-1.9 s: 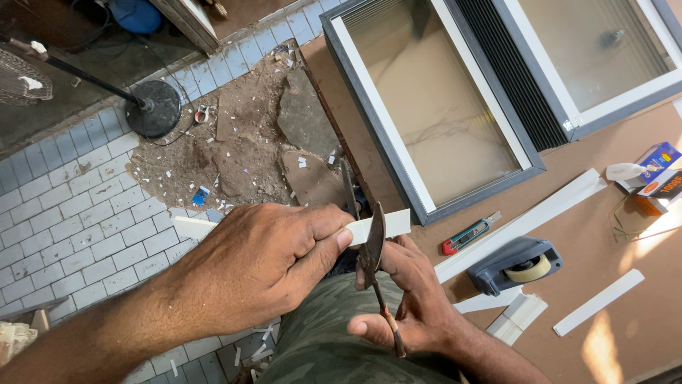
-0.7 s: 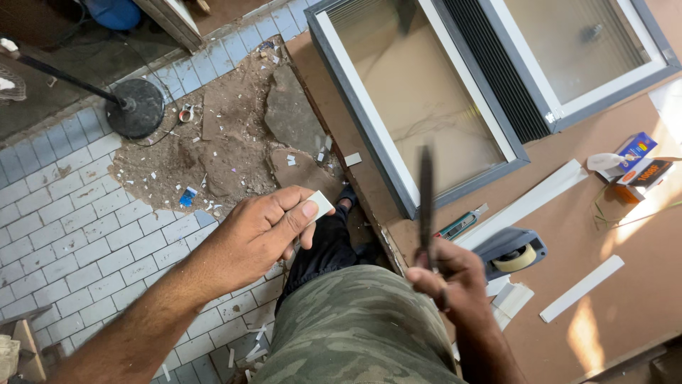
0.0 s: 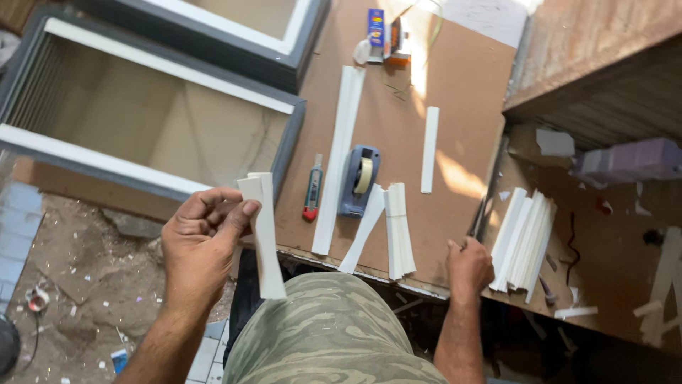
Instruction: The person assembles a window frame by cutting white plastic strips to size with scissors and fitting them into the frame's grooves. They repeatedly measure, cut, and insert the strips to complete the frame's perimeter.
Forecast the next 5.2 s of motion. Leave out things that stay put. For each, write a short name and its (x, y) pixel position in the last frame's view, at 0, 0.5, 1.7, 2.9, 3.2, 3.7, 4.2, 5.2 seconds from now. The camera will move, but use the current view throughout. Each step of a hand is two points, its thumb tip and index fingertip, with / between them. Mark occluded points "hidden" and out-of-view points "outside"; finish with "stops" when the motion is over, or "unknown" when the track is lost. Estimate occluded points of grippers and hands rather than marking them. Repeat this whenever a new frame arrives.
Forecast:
scissors with orange handles: (476, 226) (473, 240) stops
thin bunch of short white strips: (265, 235) (397, 198) (416, 164) stops
short white strip: hidden (369, 195) (281, 163) (286, 163) stops
left hand: (249, 206)/(243, 195) (353, 160)/(346, 154) (259, 166)/(265, 151) (270, 183)/(282, 160) (264, 190)/(284, 161) (254, 208)/(283, 166) stops
right hand: (447, 237)/(459, 238) (424, 200)/(414, 192) (275, 177)/(288, 174) (376, 200)/(367, 203) (360, 204)/(362, 209) (343, 223)/(342, 224) (272, 217)/(293, 215) (332, 202)/(348, 217)

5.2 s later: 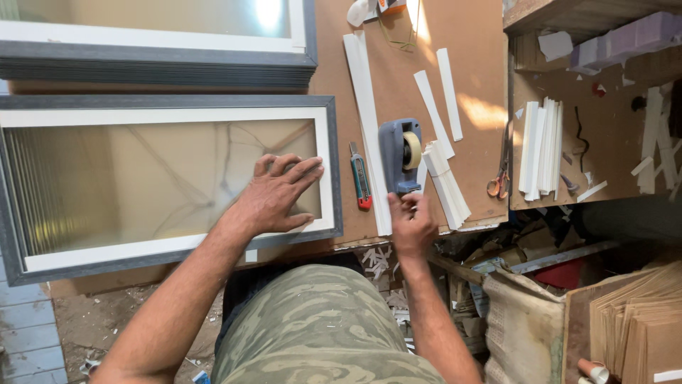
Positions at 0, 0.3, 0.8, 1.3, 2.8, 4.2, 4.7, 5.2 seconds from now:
short white strip: hidden hidden hidden hidden hidden (450, 97) (386, 182) (315, 200)
left hand: (308, 221)/(317, 170) (323, 203)/(319, 169) (334, 196)/(326, 172) (375, 192)/(372, 172) (311, 139)/(292, 118) (309, 137)/(310, 97) (392, 180)/(386, 165) (310, 193)/(315, 192)
right hand: (387, 190)/(403, 197) (406, 167)/(405, 170) (409, 182)/(405, 186) (406, 192)/(409, 191) (314, 108)/(316, 108) (451, 112)/(462, 111) (405, 192)/(403, 171) (399, 168)/(393, 173)

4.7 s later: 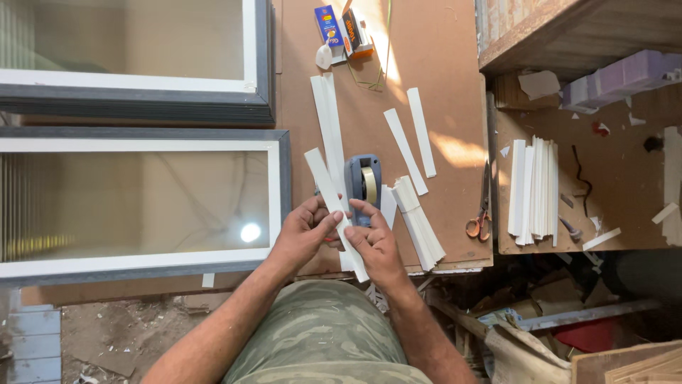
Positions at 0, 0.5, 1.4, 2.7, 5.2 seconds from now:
short white strip: (337, 214) (263, 230) (52, 210) (24, 199) hidden
left hand: (338, 212)/(339, 198) (257, 222)/(266, 221) (53, 206)/(41, 188) (36, 252)/(34, 197) unknown
right hand: (354, 225)/(358, 205) (361, 201)/(360, 207) (323, 221)/(328, 241) (92, 302)/(99, 296) (380, 231)/(399, 237)

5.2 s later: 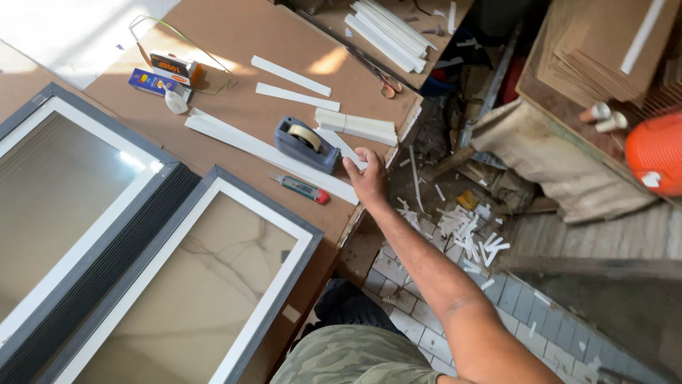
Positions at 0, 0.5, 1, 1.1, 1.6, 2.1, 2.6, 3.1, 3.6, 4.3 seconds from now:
gray frame with glass pane: (181, 299) (181, 299) (181, 299) (181, 299) (181, 299) (181, 299) (181, 299) (181, 299) (181, 299) (192, 315)
right hand: (337, 150)/(352, 141) (323, 145)/(323, 155) (326, 153)/(326, 151) (333, 164)/(337, 160) (213, 345)/(195, 334) outside outside outside outside (167, 299)/(177, 254)

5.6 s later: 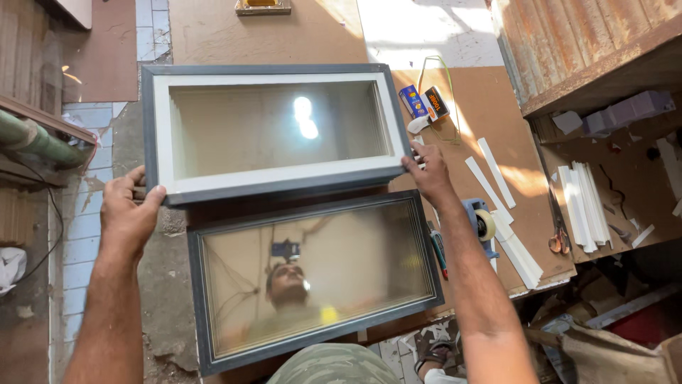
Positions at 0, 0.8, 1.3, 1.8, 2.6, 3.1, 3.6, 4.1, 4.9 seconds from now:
gray frame with glass pane: (277, 128) (256, 122) stops
long white strip: hidden hidden (458, 215) (494, 220) (332, 313) (327, 324) (333, 323) (323, 326) (323, 326)
long white strip: hidden hidden hidden hidden hidden hidden hidden (431, 213) (337, 282)
right hand: (398, 156)/(406, 135) (439, 213)/(456, 197) (463, 294)/(474, 291) (491, 295)/(493, 294) (428, 287)/(428, 282) (417, 317)/(429, 292) (420, 317)/(428, 296) (461, 291)/(470, 288) (464, 324)/(460, 316)

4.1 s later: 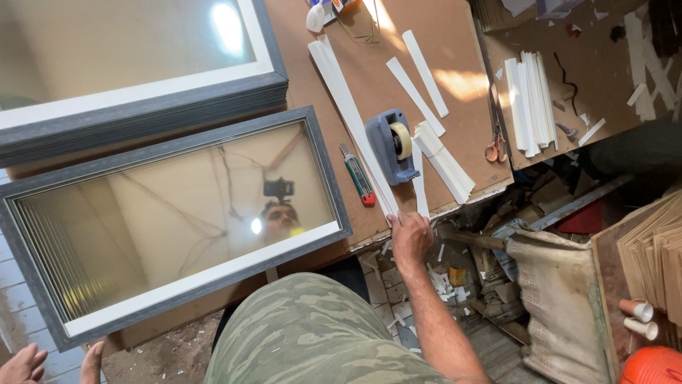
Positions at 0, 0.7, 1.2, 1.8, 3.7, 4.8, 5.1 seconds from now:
long white strip: (355, 133) (186, 237) (172, 182) (161, 159) (157, 163) stops
short white strip: hidden hidden hidden hidden (435, 65) (313, 179) (315, 177)
left hand: (73, 319)/(55, 303) (243, 291)/(239, 273) (32, 226)/(21, 222) (2, 186)/outside unknown
right hand: (387, 216)/(398, 212) (329, 268)/(317, 261) (303, 134)/(308, 125) (284, 111)/(308, 108) (441, 91)/(446, 92) (324, 216)/(331, 203) (328, 213)/(336, 205)

